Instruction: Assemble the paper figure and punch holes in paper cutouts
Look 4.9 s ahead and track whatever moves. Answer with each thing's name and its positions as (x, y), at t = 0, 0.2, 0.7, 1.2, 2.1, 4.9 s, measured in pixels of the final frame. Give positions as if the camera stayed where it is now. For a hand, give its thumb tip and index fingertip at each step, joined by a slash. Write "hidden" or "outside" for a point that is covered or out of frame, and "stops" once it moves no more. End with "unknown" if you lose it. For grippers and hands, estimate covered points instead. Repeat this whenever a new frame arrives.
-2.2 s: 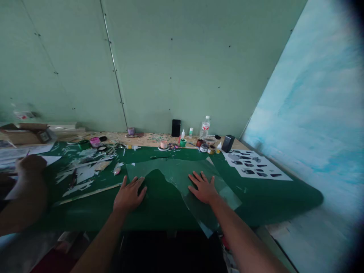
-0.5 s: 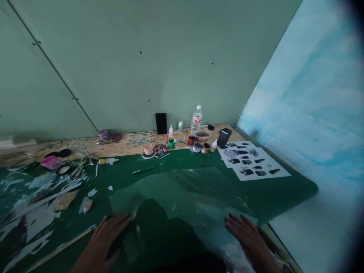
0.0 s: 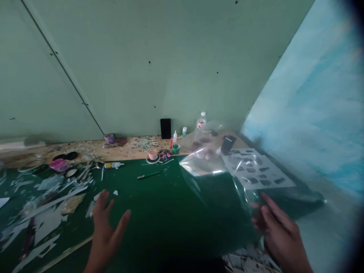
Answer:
clear plastic sheet: (242, 173) (230, 174) (212, 202) (193, 201) (172, 199) (172, 196)
left hand: (126, 210)/(101, 194) (173, 232)/(165, 192) (180, 217)/(175, 199) unknown
right hand: (261, 208)/(262, 195) (228, 215)/(230, 205) (227, 257)/(217, 241) (227, 227)/(223, 214) (206, 196)/(207, 189) unknown

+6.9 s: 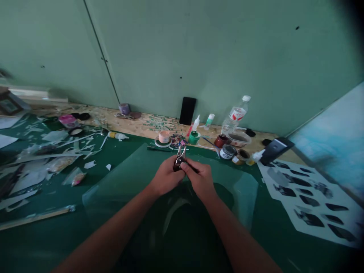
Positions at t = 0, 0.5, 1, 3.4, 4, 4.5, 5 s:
metal hole punch pliers: (180, 158) (177, 159) (177, 158) (168, 163) (177, 165) (173, 158) (172, 159)
metal hole punch pliers: hidden hidden hidden hidden (188, 156) (176, 160) (175, 161)
left hand: (183, 175)/(184, 167) (177, 169)/(176, 166) (181, 161)/(182, 161) unknown
right hand: (182, 165)/(178, 159) (176, 164)/(172, 160) (181, 159)/(178, 155) (171, 167)/(172, 170) (182, 158)/(178, 155) (172, 166)/(169, 163) (172, 166)/(170, 162)

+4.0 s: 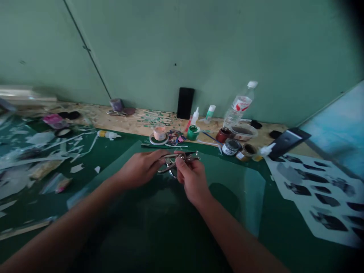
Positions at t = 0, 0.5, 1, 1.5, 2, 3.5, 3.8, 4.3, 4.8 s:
metal hole punch pliers: (172, 166) (168, 158) (167, 158) (168, 162) (170, 164) (168, 165) stops
metal hole punch pliers: (182, 157) (170, 163) (170, 164) (155, 151) (74, 127) stops
metal hole punch pliers: (116, 113) (116, 113) (116, 113) (116, 113) (116, 113) (115, 107) (135, 118) (152, 138) (149, 139)
left hand: (163, 162)/(170, 154) (163, 177)/(165, 172) (159, 179)/(165, 173) (152, 165)/(152, 161) (107, 139)/(98, 128) (121, 110)/(119, 107) (141, 123)/(141, 115) (156, 145)/(158, 134) (152, 145)/(148, 137)
right hand: (177, 157)/(174, 154) (166, 167)/(163, 164) (166, 167)/(165, 163) (165, 169)/(166, 165) (174, 170)/(173, 161) (172, 170)/(171, 164) stops

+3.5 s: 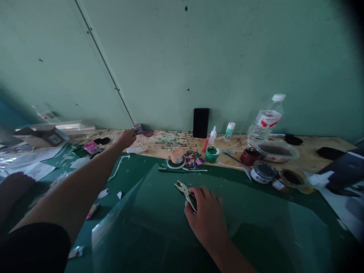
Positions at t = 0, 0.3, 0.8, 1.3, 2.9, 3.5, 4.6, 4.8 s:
metal hole punch pliers: (187, 195) (187, 197) (186, 195) (185, 195) (185, 199) (226, 182) (210, 191) (213, 191)
metal hole punch pliers: (136, 133) (153, 146) (168, 170) (165, 172) hidden (127, 161) stops
colorful paper figure cutout: (193, 161) (193, 161) (193, 161) (193, 161) (193, 161) hidden (191, 172) (198, 182)
left hand: (142, 136)/(140, 133) (157, 151)/(158, 142) (172, 180)/(174, 165) (168, 181)/(164, 170) (154, 162)/(150, 164) unknown
right hand: (191, 202)/(189, 194) (191, 202)/(190, 193) (190, 202)/(189, 194) (190, 203)/(189, 194) (188, 207)/(190, 200) (219, 182)/(220, 180) (206, 180)/(207, 186) (200, 183)/(207, 186)

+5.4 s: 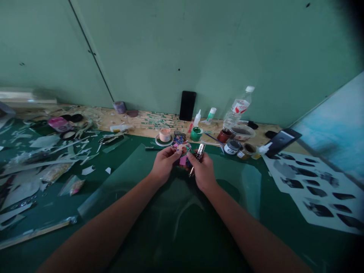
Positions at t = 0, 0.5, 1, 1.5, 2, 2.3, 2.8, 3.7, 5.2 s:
metal hole punch pliers: (198, 157) (201, 156) (199, 159) (192, 161) (182, 162) (186, 161) (185, 165) stops
colorful paper figure cutout: (184, 153) (187, 153) (185, 153) (173, 143) (167, 142) (166, 143) (165, 146) (168, 151) (167, 150)
left hand: (184, 152)/(182, 152) (187, 163)/(188, 158) (187, 163)/(185, 160) (174, 153)/(169, 151) (171, 151)/(165, 149) (171, 151)/(167, 151) (173, 153)/(172, 154) (176, 158)/(173, 160) (175, 155)/(171, 159)
right hand: (189, 152)/(192, 154) (192, 152)/(195, 154) (195, 151)/(194, 157) (185, 156)/(186, 159) (177, 167)/(176, 158) (179, 165)/(180, 165) (180, 169)/(184, 174) stops

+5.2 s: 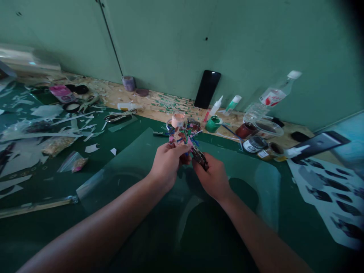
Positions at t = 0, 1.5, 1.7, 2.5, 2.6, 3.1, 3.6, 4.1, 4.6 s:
metal hole punch pliers: (200, 158) (208, 163) (205, 170) (206, 170) (206, 171) (203, 171) (202, 151) (197, 150) (204, 158)
colorful paper figure cutout: (184, 137) (196, 131) (194, 134) (208, 140) stops
left hand: (193, 145)/(188, 149) (208, 163)/(218, 166) (207, 164)/(207, 170) (213, 164)/(208, 169) (214, 165)/(208, 169) (205, 155)/(200, 168) (204, 151)/(206, 157) (203, 156)/(201, 159) (211, 164)/(201, 171)
right hand: (195, 162)/(199, 168) (195, 172)/(198, 168) (205, 161)/(201, 174) (207, 149)/(201, 178) (204, 151)/(200, 180) (210, 150)/(192, 171) (198, 159)/(197, 172) (199, 162)/(195, 149) (212, 153)/(205, 158)

